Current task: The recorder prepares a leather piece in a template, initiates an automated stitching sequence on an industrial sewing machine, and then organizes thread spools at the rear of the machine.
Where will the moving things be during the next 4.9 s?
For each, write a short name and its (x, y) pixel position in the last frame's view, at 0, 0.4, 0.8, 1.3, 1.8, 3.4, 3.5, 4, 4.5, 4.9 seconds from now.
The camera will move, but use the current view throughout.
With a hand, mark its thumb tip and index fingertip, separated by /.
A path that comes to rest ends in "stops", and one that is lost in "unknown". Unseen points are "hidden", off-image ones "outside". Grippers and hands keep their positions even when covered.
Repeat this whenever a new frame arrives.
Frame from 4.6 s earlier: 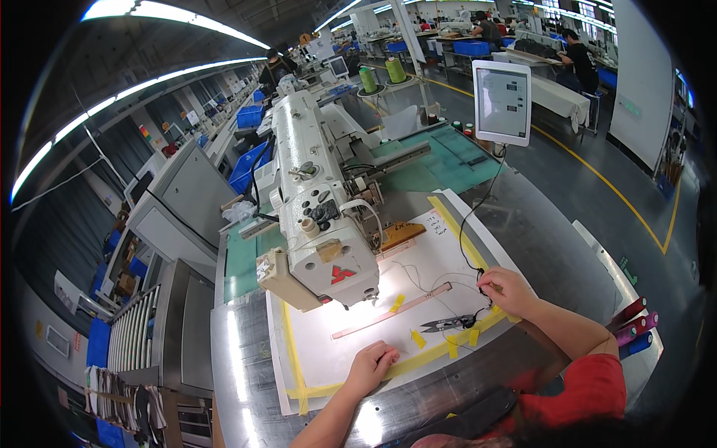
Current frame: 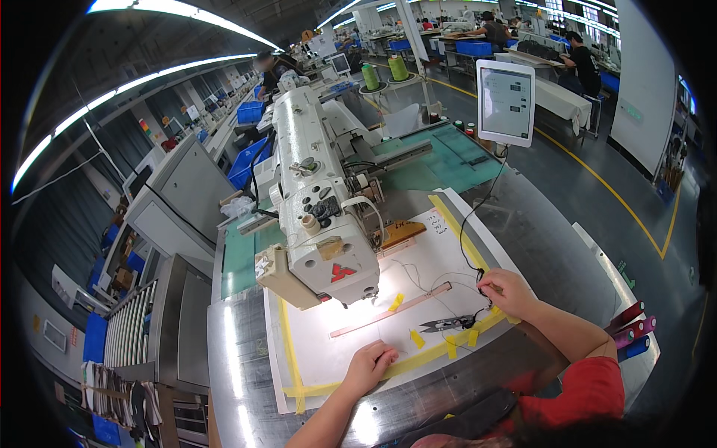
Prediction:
black thread snips: (448, 324) (448, 324) (448, 324) (448, 324) (448, 324) (448, 324) (448, 324) (448, 324) (448, 324) (430, 313)
length of tan thread: (412, 273) (412, 273) (412, 273) (412, 273) (412, 273) (412, 273) (412, 273) (412, 273) (412, 273) (388, 337)

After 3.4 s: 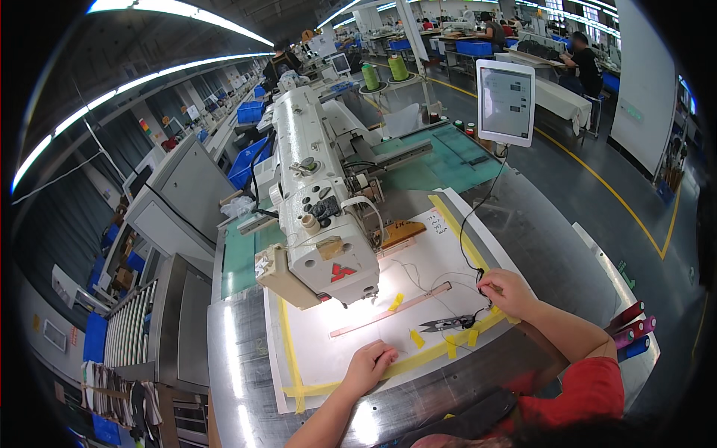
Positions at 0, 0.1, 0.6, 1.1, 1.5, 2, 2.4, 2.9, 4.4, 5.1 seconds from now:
black thread snips: (448, 324) (448, 324) (448, 324) (448, 324) (430, 313) (439, 303) (368, 233) (376, 212) hidden (464, 314)
length of tan thread: (412, 273) (412, 273) (412, 273) (412, 273) (388, 337) (388, 331) (387, 324) (371, 351) (362, 327) (351, 338)
left hand: (392, 353)/(394, 353) (392, 353)/(394, 353) (391, 354)/(392, 356) (396, 353)/(394, 353) (394, 351)/(392, 348) (391, 337)/(392, 337) (393, 332)/(394, 332) (374, 359)/(382, 366) (346, 324)/(348, 344) (342, 352)/(340, 371)

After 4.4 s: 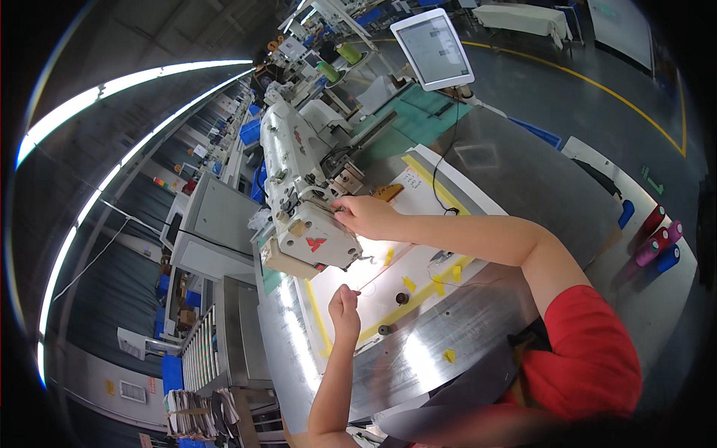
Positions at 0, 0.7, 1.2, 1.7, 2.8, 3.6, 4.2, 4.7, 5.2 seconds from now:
length of tan thread: (365, 286) (362, 298) (371, 374) (358, 416) (349, 382) (406, 346) (406, 353) (408, 339) (411, 344)
left hand: (345, 284)/(355, 302) (351, 310)/(357, 327) (373, 407)/(377, 426) outside (353, 395)/(354, 405) outside outside (395, 444)/outside outside
right hand: (335, 218)/(336, 211) (340, 202)/(350, 221) (332, 178)/(329, 183) (371, 307)/(362, 304) (316, 380)/(309, 371) (368, 294)/(386, 286) (363, 287)/(380, 285) (369, 285)/(389, 281) (371, 287)/(388, 285)

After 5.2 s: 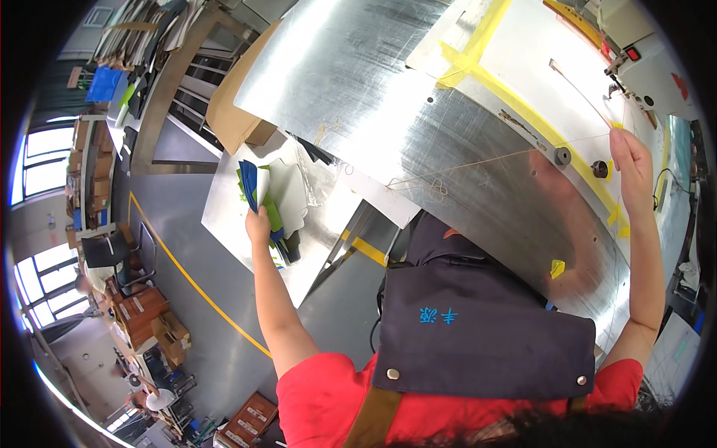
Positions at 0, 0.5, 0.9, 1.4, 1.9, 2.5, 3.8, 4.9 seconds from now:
length of tan thread: (487, 161) (485, 163) (487, 170) (526, 174) (606, 178) (621, 196) (616, 195) hidden
stack of white, green and blue cut pieces: (263, 202) (261, 201) (274, 197) (276, 187) hidden hidden hidden (260, 214)
left hand: (261, 205)/(259, 205) (258, 209)/(259, 206) (280, 202)/(268, 193) (281, 191)/(261, 191) (566, 172)/(597, 163) (548, 92)/(543, 107) (558, 153)/(545, 154) (593, 197)/(582, 187)
right hand: (613, 131)/(612, 152) (622, 130)/(619, 154) (630, 134)/(626, 155) (634, 146)/(624, 156) (566, 219)/(572, 223) (623, 214)/(625, 206) (613, 214)/(615, 210) (633, 212)/(630, 206)

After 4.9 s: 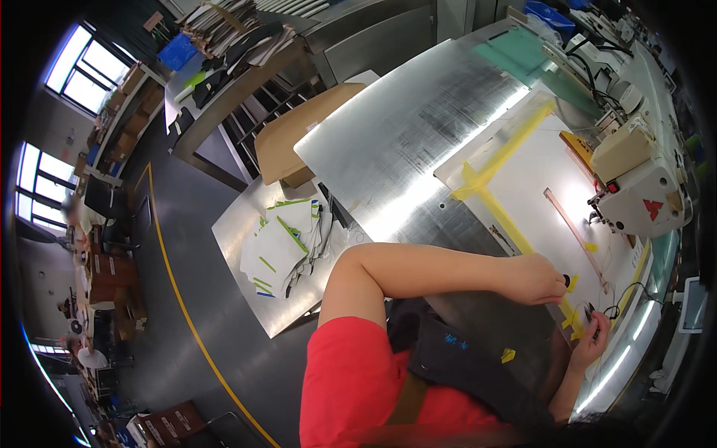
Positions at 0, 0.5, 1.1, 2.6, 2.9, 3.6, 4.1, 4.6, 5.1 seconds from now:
black thread snips: (593, 320) (594, 319) (594, 320) (579, 305) stops
length of tan thread: hidden hidden hidden (578, 302) (577, 302) (578, 301) (578, 301) (544, 328) (538, 281)
left hand: (555, 302)/(548, 294) (559, 300)/(552, 293) (557, 307)/(551, 297) (530, 295)/(527, 291) (529, 294)/(526, 291) (529, 296)/(525, 292) (529, 293)/(523, 288) (498, 373)/(490, 354) (437, 220)/(435, 243)
right hand: (595, 319)/(594, 315) (596, 319)/(595, 314) (595, 320)/(594, 314) (582, 317)/(584, 315) (579, 317)/(583, 314) (579, 315)/(582, 313) (577, 315)/(581, 312) (557, 291)/(574, 274) (541, 304)/(536, 308)

